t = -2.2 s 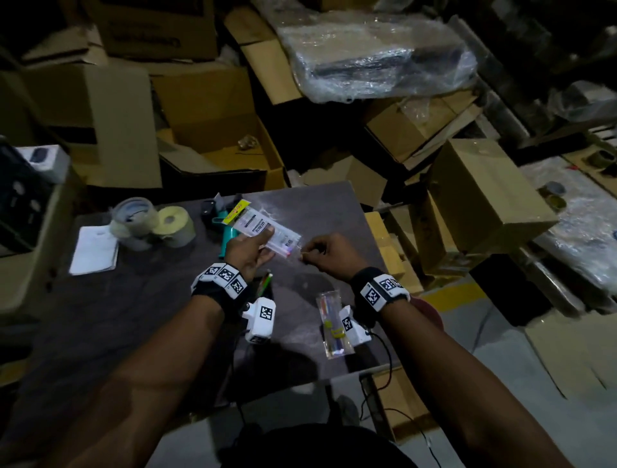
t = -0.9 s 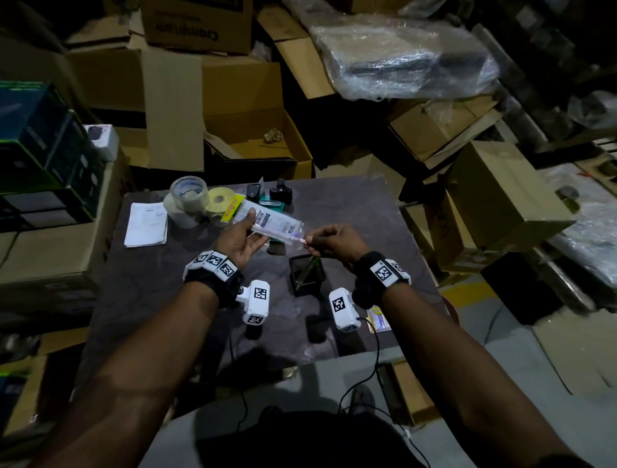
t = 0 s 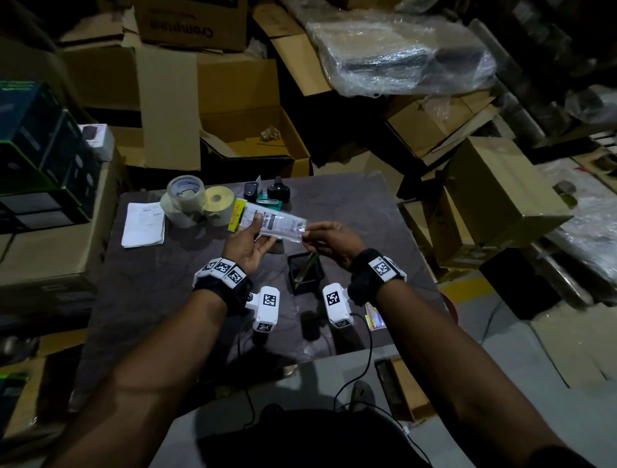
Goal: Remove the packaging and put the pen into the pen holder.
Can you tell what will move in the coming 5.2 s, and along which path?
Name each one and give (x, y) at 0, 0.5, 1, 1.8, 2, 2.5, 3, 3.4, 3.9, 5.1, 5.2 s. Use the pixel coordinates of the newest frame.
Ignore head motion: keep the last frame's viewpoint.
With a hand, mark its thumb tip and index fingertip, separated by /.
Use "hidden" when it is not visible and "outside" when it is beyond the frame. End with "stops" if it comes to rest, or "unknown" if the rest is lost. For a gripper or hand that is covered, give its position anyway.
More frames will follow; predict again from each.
clear pen packet with yellow header: (268, 221) (262, 218) (252, 233) (244, 285) stops
clear pen packet with yellow header: (374, 317) (374, 317) (374, 317) (374, 317) (374, 317) (374, 317) (374, 317) (374, 317) (370, 298) (292, 249) (277, 245)
bunch of red and purple pens: (277, 233) (275, 230) (272, 246) (278, 247) (288, 248) (306, 257) (307, 261) (312, 252) stops
left hand: (261, 216)/(262, 216) (252, 212)/(252, 213) (246, 230)/(244, 226) (275, 253)/(280, 253) (288, 244)/(290, 243) (307, 261)/(308, 254) (286, 243)/(287, 240) (319, 248)/(320, 251) (351, 286)/(352, 288) (297, 256)/(301, 245) (280, 251)/(284, 241)
right hand: (306, 237)/(304, 233) (306, 234)/(306, 229) (296, 246)/(296, 246) (295, 258)/(292, 255) (292, 258)/(291, 257) (307, 246)/(306, 238) (317, 246)/(314, 242) (345, 253)/(351, 242) (370, 308)/(382, 303) (324, 248)/(315, 240) (305, 230)/(300, 236)

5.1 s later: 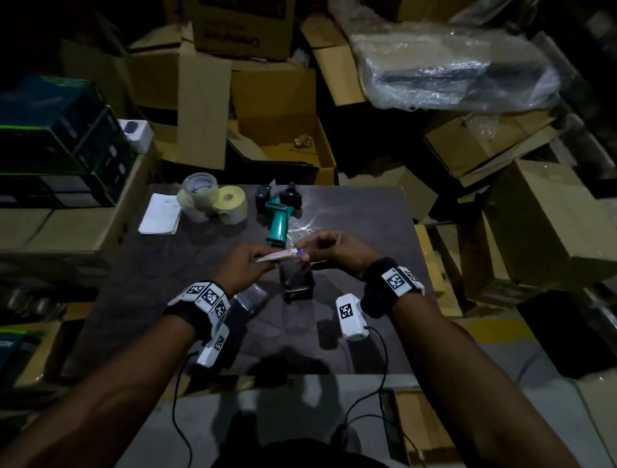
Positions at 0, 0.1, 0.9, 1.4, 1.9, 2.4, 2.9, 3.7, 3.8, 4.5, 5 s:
clear pen packet with yellow header: (280, 256) (233, 244) (1, 209) outside outside outside outside (55, 201) (64, 202) (173, 211) (178, 217)
pair of red and blue pens: hidden hidden hidden hidden hidden (188, 230) (195, 229) (204, 234) (216, 239) (311, 256) (291, 264)
pair of blue and orange pens: hidden hidden (189, 238) (180, 236) (178, 235) (188, 234) (193, 234) (195, 229) (187, 228) (243, 248) (245, 251)
left hand: (278, 264)/(285, 252) (263, 256)/(269, 247) (171, 224)/(184, 230) (181, 221)/(182, 218) (178, 221)/(182, 215) (184, 211)/(188, 213) (190, 212)/(194, 215) (187, 208)/(184, 208) (184, 209)/(181, 211) (241, 231)/(239, 232) (241, 233)/(242, 234)
right hand: (304, 259)/(299, 249) (285, 237)/(282, 243) (198, 236)/(206, 229) (207, 245)/(207, 232) (202, 241)/(200, 236) (210, 234)/(217, 231) (215, 236)/(218, 236) (215, 248)/(222, 254) (225, 253)/(234, 256) (298, 265)/(305, 272) (299, 248)/(300, 243)

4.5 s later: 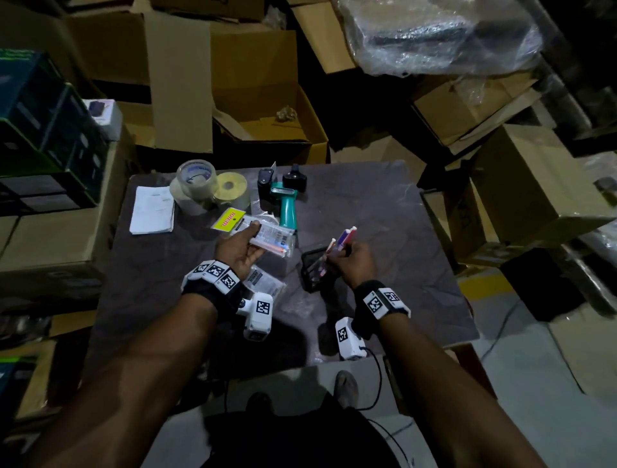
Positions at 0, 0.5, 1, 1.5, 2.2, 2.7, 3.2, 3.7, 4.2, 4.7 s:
clear pen packet with yellow header: (255, 231) (258, 235) (255, 236) (233, 240) (235, 243) (221, 240) (227, 233) (247, 224) (265, 226) (267, 225)
pair of red and blue pens: (340, 245) (323, 257) stops
pair of blue and orange pens: (265, 244) (268, 247) (263, 249) (246, 252) (247, 254) (236, 251) (242, 244) (262, 236) (284, 237) (285, 236)
left hand: (261, 226)/(259, 226) (262, 227)/(262, 229) (262, 235)/(265, 234) (234, 235)/(236, 235) (233, 237)/(242, 235) (220, 234)/(228, 231) (213, 226)/(230, 226) (228, 218)/(235, 216) (237, 219)/(236, 214) (238, 222)/(238, 231)
right hand: (326, 255)/(334, 262) (329, 238)/(330, 234) (277, 269)/(277, 251) (273, 268)/(282, 260) (275, 266)/(274, 262) (249, 270)/(255, 268) (263, 254)/(265, 252) (274, 250)/(282, 242) (302, 243)/(306, 237) (318, 233)/(316, 232)

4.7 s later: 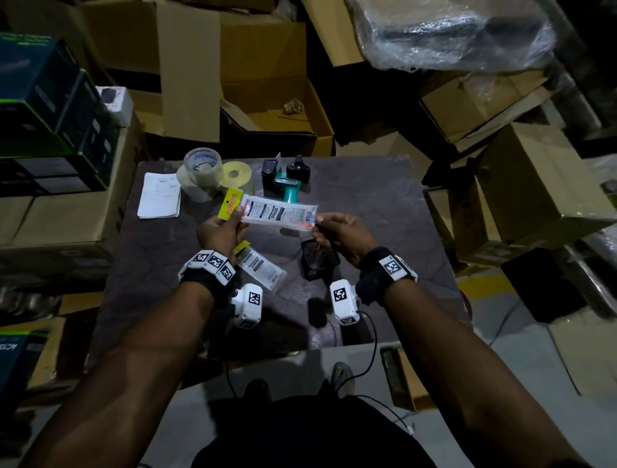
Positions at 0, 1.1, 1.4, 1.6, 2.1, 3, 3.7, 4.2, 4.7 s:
clear pen packet with yellow header: (258, 266) (258, 266) (258, 266) (258, 266) (252, 263) (294, 187) (452, 255) (535, 311) (483, 319)
clear pen packet with yellow header: (269, 211) (243, 220) (255, 216) (244, 219) (202, 264) (248, 238) (435, 241) (526, 301) (503, 303)
pair of blue and orange pens: (286, 224) (351, 235) (328, 244) (320, 244) (327, 247) stops
left hand: (241, 208)/(241, 216) (214, 210)/(222, 213) (227, 209)/(233, 213) (212, 213)/(216, 211) (176, 257)/(179, 257) (226, 232)/(229, 221) (436, 236)/(433, 220) (530, 279)/(507, 268) (512, 299)/(506, 289)
right hand: (318, 221)/(316, 220) (370, 240)/(369, 231) (339, 236)/(339, 229) (321, 223)/(321, 218) (268, 271)/(277, 264) (293, 208)/(302, 215) (456, 275)/(455, 265) (544, 327)/(543, 333) (491, 315)/(483, 319)

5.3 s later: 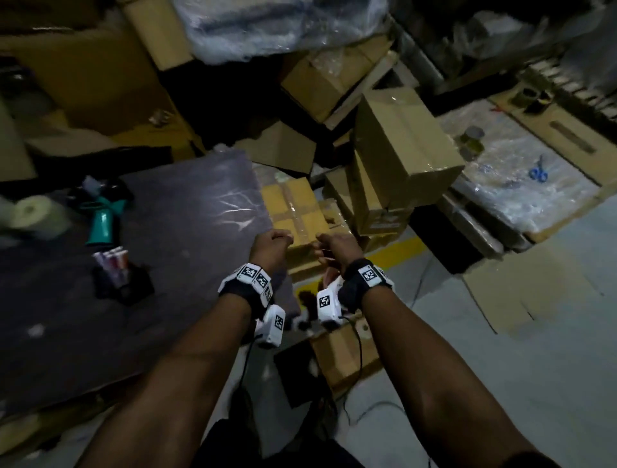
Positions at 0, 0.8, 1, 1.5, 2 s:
black mesh pen holder: (116, 280) (118, 280) (131, 245) (197, 174) (192, 173)
bunch of red and purple pens: (113, 266) (118, 265) (134, 231) (200, 161) (196, 160)
pair of red and blue pens: (109, 266) (111, 264) (127, 230) (195, 159) (191, 158)
pair of blue and orange pens: (118, 264) (121, 264) (137, 232) (203, 162) (199, 161)
left hand: (292, 237)/(293, 240) (71, 264)/(88, 274) (77, 233)/(97, 246) (98, 186)/(108, 195) (102, 179)/(110, 186)
right hand: (318, 237)/(316, 242) (122, 274)/(126, 277) (137, 248)/(141, 254) (203, 168)/(206, 174) (198, 169)/(201, 177)

